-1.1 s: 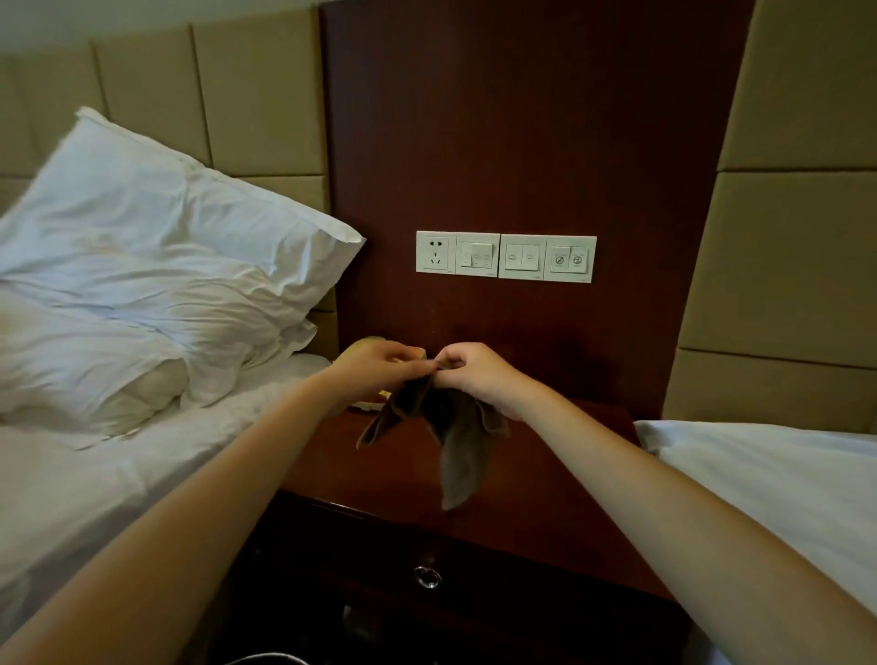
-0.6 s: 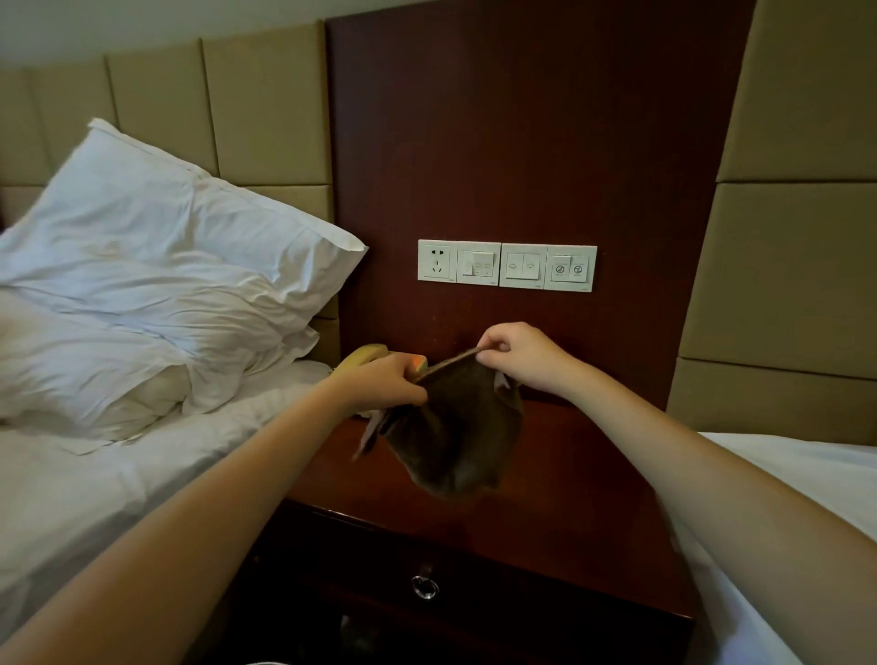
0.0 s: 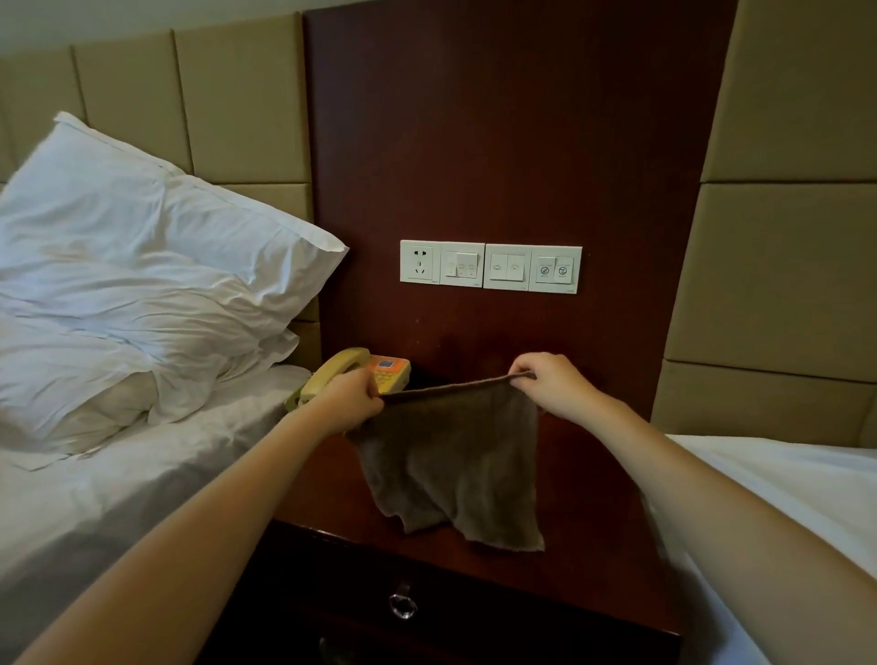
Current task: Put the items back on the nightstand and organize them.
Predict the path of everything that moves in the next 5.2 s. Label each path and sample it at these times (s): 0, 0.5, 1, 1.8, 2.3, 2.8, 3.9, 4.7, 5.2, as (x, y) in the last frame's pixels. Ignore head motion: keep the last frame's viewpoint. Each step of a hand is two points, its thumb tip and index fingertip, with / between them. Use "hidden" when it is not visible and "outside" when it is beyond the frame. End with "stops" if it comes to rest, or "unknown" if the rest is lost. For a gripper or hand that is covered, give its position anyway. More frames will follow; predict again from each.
brown cleaning cloth: (452, 459) (441, 447) (442, 512) (448, 528) (435, 527) (422, 525) (434, 444) (421, 458) (393, 431)
left hand: (378, 403)/(374, 400) (383, 357)/(378, 370) (373, 466)/(372, 466) (386, 526)/(373, 538) (363, 503)/(357, 497) (365, 493)/(362, 487) (353, 416)/(341, 432) (450, 387)/(435, 393) (398, 358)/(392, 365)
right hand: (509, 377)/(505, 387) (517, 356)/(513, 361) (505, 464)/(506, 461) (532, 532)/(528, 528) (518, 531)/(518, 531) (446, 543)/(444, 534) (521, 422)/(521, 425) (451, 392)/(430, 385) (431, 407)/(433, 407)

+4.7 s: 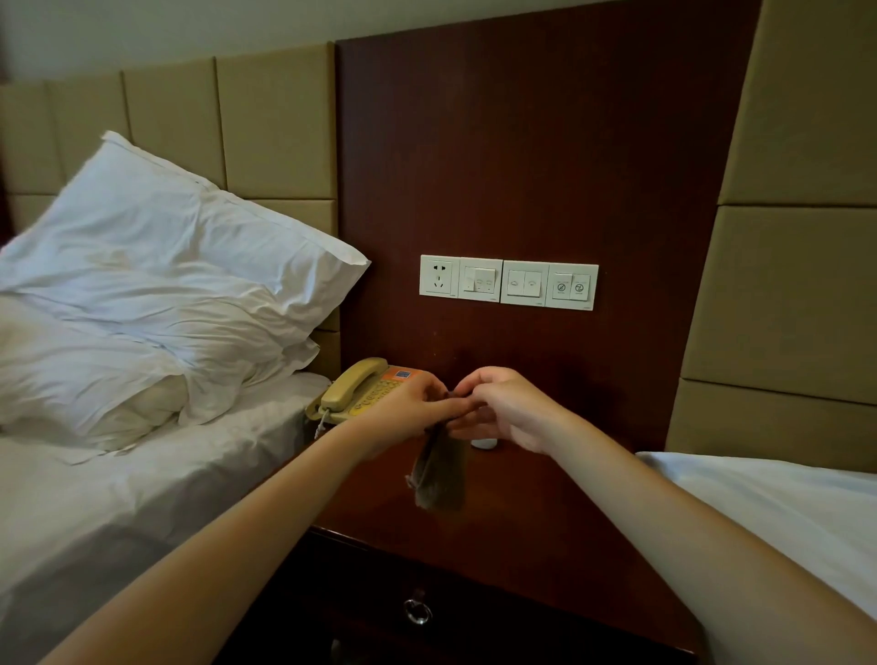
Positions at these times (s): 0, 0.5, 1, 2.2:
brown cleaning cloth: (440, 466) (414, 439) (373, 452) (316, 473)
left hand: (469, 398)/(454, 404) (420, 368)/(414, 375) (337, 399)/(328, 412) (338, 482)/(327, 456)
right hand: (470, 403)/(450, 395) (450, 417)/(453, 417) (389, 411)/(395, 412) (333, 481)/(331, 457)

